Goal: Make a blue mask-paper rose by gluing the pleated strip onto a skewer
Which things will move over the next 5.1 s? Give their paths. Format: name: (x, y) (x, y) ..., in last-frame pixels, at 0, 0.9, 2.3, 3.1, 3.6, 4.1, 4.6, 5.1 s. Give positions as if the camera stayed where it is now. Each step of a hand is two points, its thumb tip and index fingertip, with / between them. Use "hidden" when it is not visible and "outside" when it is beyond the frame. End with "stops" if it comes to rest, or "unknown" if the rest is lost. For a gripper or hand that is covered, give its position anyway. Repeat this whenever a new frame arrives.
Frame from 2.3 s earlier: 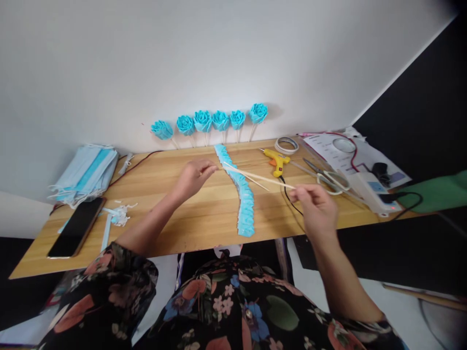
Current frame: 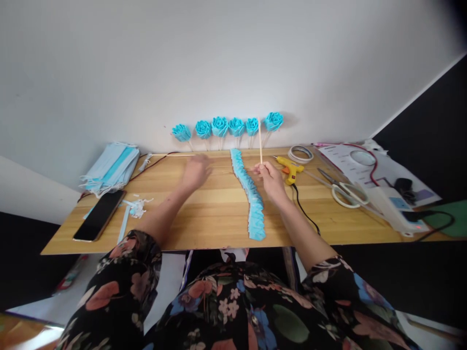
wooden skewer: (260, 146) (270, 180) (238, 211) (228, 210) (228, 218) (227, 227) (231, 227) (232, 227)
wooden skewer: (182, 156) (160, 158) (193, 173) stops
left hand: (210, 168)/(213, 164) (184, 152)/(185, 155) (242, 211)/(239, 212) (231, 210)/(229, 213) (230, 218)/(232, 216) (226, 228)/(230, 227) (231, 230)/(237, 228) (233, 230)/(237, 229)
right hand: (259, 165)/(255, 169) (272, 205)/(268, 203) (268, 219)/(264, 218) (286, 236)/(290, 258) (298, 282)/(286, 266) (272, 238)/(260, 235) (274, 232)/(264, 230) (274, 232)/(264, 230)

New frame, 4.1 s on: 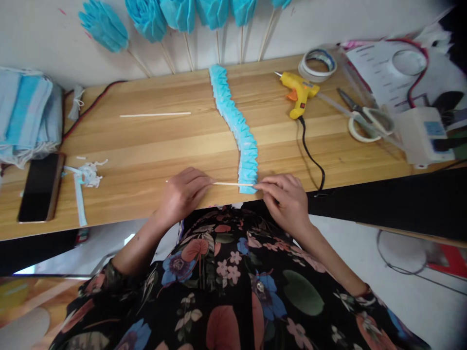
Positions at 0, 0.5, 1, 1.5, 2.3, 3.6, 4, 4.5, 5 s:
left hand: (210, 185)/(215, 183) (217, 187)/(224, 183) (220, 186)/(224, 184) (220, 185)/(223, 184) (216, 183)/(223, 179) stops
right hand: (266, 189)/(253, 187) (270, 181)/(258, 180) (270, 181)/(257, 180) (277, 185)/(270, 181) (279, 181)/(276, 170) (270, 188)/(268, 168) (287, 185)/(285, 170) (277, 190)/(274, 171) (271, 190)/(271, 167)

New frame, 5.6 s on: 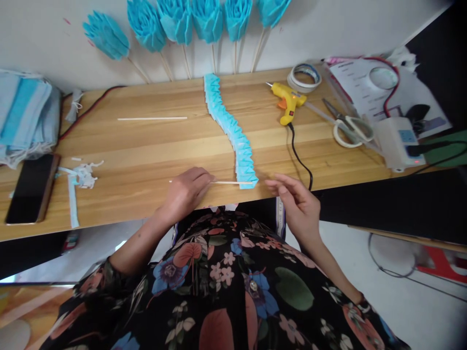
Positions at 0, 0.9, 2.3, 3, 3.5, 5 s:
right hand: (279, 187)/(273, 177) (257, 190)/(251, 179) (259, 190)/(250, 179) (252, 187)/(241, 173) (260, 186)/(251, 174) (296, 117)/(295, 110)

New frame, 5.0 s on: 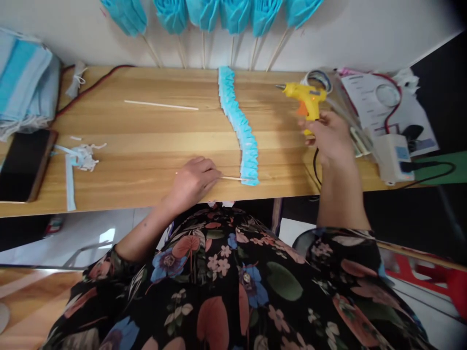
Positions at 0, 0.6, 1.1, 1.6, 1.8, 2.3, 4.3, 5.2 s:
yellow hot glue gun: (308, 98) (343, 172) (318, 194) (296, 200) (292, 195) (291, 193) hidden (288, 192)
right hand: (307, 122)/(307, 114) (329, 194)/(325, 183) (303, 211)/(298, 220) (288, 216)/(287, 220) (286, 211)/(285, 214) (285, 208)/(286, 213) unknown

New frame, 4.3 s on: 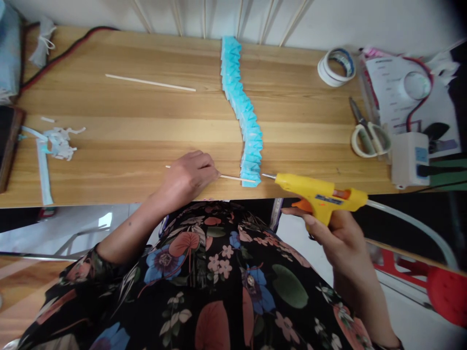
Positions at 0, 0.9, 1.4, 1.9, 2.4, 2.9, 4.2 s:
yellow hot glue gun: hidden (293, 196) (297, 197) (298, 198) (353, 181) (341, 122) (320, 113)

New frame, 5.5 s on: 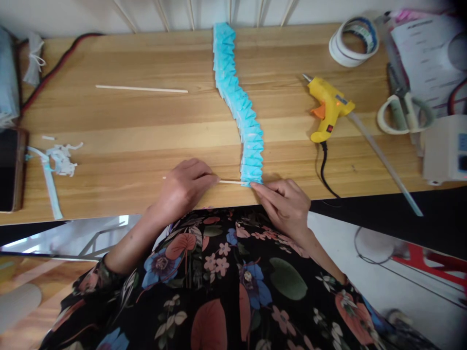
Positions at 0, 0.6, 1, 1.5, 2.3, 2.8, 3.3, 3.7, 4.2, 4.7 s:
wooden skewer: (210, 181) (211, 181) (210, 180) (210, 178) (210, 177) (211, 176) (211, 176) (213, 176) (194, 182) (190, 184)
left hand: (215, 181)/(218, 183) (216, 183)/(218, 183) (214, 179)/(217, 181) (215, 176)/(218, 179) (213, 175)/(217, 177) (216, 177)/(218, 179) (215, 176)/(218, 179) (218, 175)/(217, 177) (200, 181)/(202, 182) (193, 182)/(197, 183)
right hand: (262, 191)/(248, 185) (261, 189)/(248, 184) (260, 187)/(249, 182) (262, 188)/(251, 182) (252, 184)/(250, 178) (251, 183)/(248, 178) (252, 182)/(244, 178) (253, 181)/(248, 172) (299, 167)/(280, 166) (249, 90)/(242, 90)

